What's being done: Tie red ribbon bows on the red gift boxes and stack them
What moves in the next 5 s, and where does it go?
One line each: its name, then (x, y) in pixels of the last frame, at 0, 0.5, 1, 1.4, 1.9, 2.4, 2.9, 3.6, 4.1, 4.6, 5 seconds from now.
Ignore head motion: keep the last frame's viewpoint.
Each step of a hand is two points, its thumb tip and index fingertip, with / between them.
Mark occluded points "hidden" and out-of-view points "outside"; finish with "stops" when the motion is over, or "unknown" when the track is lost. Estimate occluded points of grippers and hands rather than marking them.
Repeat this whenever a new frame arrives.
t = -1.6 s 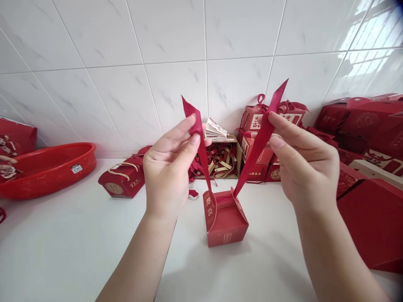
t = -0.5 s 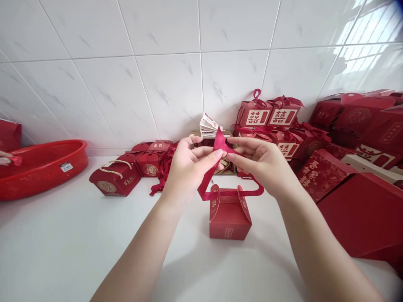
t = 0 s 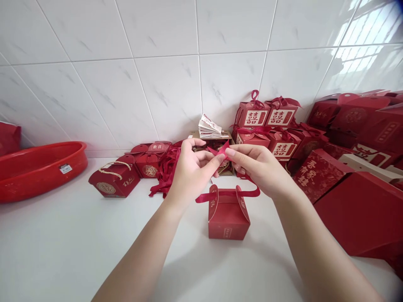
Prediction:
red gift box with double-happiness label: (228, 215) (228, 214) (228, 215) (230, 216) (227, 212) (228, 214) (228, 214) (228, 213) (236, 231) stops
red satin ribbon: (224, 153) (226, 153) (220, 158) (221, 151) (227, 199) (230, 200) (228, 199) (228, 200) (231, 205) (237, 210) (239, 213)
left hand: (226, 154)/(207, 146) (222, 157)/(214, 147) (216, 154)/(213, 147) (217, 151)/(214, 139) (160, 204)/(175, 200) (206, 192)/(207, 189) (215, 199)/(215, 191) (201, 198)/(198, 198) (224, 207)/(231, 214) (228, 215)/(243, 214) (228, 215)/(238, 225)
right hand: (225, 153)/(220, 159) (232, 150)/(228, 144) (241, 155)/(225, 163) (239, 152)/(228, 138) (302, 208)/(295, 210) (244, 215)/(236, 187) (229, 215)/(230, 186) (254, 207)/(268, 214) (237, 204)/(237, 210) (239, 217)/(244, 219) (243, 222)/(246, 225)

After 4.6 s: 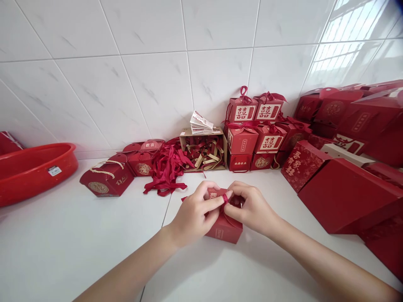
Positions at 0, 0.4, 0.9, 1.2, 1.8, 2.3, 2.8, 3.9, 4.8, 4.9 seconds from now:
red gift box with double-happiness label: (224, 217) (223, 219) (221, 218) (220, 214) (220, 212) (218, 207) (253, 123) (248, 118) stops
red satin ribbon: (225, 198) (227, 201) (222, 201) (220, 196) (219, 194) (220, 192) (271, 103) (256, 100) stops
left hand: (218, 204)/(232, 202) (218, 204)/(226, 212) (218, 209)/(221, 211) (208, 196)/(204, 200) (204, 189)/(195, 200) (202, 188)/(198, 198) (209, 206)/(208, 185) (201, 196)/(191, 186) (228, 241)/(234, 227) (227, 241)/(233, 227)
right hand: (228, 206)/(232, 207) (232, 210)/(234, 212) (230, 212)/(227, 215) (235, 203)/(232, 204) (240, 199)/(239, 193) (234, 209)/(228, 184) (254, 123)/(276, 101) (208, 186)/(202, 177) (200, 203)/(197, 199) (200, 198)/(198, 192)

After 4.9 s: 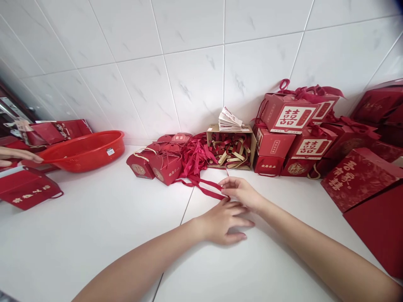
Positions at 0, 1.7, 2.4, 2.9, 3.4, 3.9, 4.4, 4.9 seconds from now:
red gift box with red rope handles: (166, 165) hidden (203, 172) (220, 205) (224, 216) (225, 219) stops
red satin ribbon: (209, 189) hidden hidden (258, 248) (256, 242) (255, 246) stops

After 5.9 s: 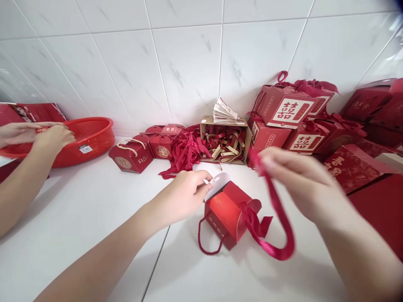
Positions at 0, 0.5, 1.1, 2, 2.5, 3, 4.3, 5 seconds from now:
red gift box with red rope handles: (229, 214) (234, 221) (236, 223) (238, 221) (242, 219) (241, 219) stops
red satin ribbon: (253, 224) (254, 215) (251, 208) (247, 206) (253, 205) (248, 209) (247, 207) (257, 203)
left hand: (217, 184)/(215, 191) (220, 188)/(221, 179) (200, 190)/(197, 196) (211, 198)/(191, 207) (205, 193)/(186, 201) (210, 197)/(194, 205) (208, 198)/(200, 204) (197, 189)/(203, 173)

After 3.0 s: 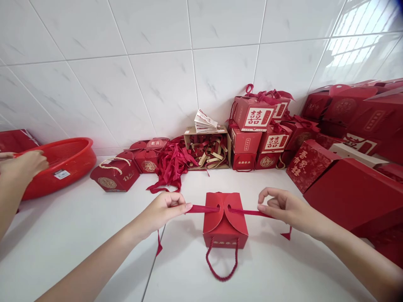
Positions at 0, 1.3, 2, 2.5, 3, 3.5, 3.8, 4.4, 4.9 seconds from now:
red gift box with red rope handles: (225, 220) (226, 220) (223, 219) (223, 230) (233, 234) (234, 253) (220, 243) (224, 261) (217, 261)
red satin ribbon: (230, 210) (232, 208) (238, 202) (247, 195) (250, 184) (251, 191) (247, 192) (253, 193) (218, 136)
left hand: (195, 205)/(181, 215) (195, 206)/(189, 213) (183, 198)/(189, 183) (174, 142)/(186, 148) (184, 123)/(200, 134) (180, 120)/(197, 134) (175, 119)/(193, 142) (176, 133)/(190, 153) (215, 150)/(222, 178)
right hand: (258, 207)/(265, 212) (255, 208)/(264, 219) (261, 193)/(253, 188) (297, 148)/(275, 145) (278, 115)/(247, 126) (290, 100)/(258, 125) (278, 119)/(269, 122) (297, 119)/(274, 124) (235, 144)/(238, 145)

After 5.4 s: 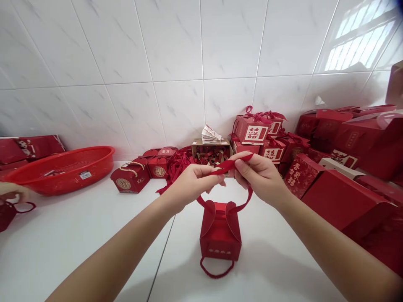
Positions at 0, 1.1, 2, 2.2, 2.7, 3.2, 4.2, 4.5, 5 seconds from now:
red gift box with red rope handles: (220, 232) (222, 230) (225, 235) (225, 233) (229, 232) (229, 233) (217, 233) (217, 233) (215, 229)
red satin ribbon: (227, 166) (221, 216) (224, 223) (223, 222) (228, 214) (232, 215) (224, 219) (222, 222) (217, 217)
left hand: (224, 176)/(221, 187) (160, 224)/(150, 226) (200, 213)/(196, 221) (196, 241)/(196, 244) (224, 213)/(232, 210) (223, 218)/(234, 225) (218, 215)/(206, 225) (217, 216)/(206, 228) (207, 206)/(197, 217)
right hand: (236, 162)/(227, 166) (272, 206)/(269, 204) (250, 226)/(268, 231) (254, 212)/(259, 223) (223, 216)/(227, 222) (234, 222)/(237, 226) (248, 222)/(254, 224) (249, 223)/(253, 224) (252, 232)/(259, 230)

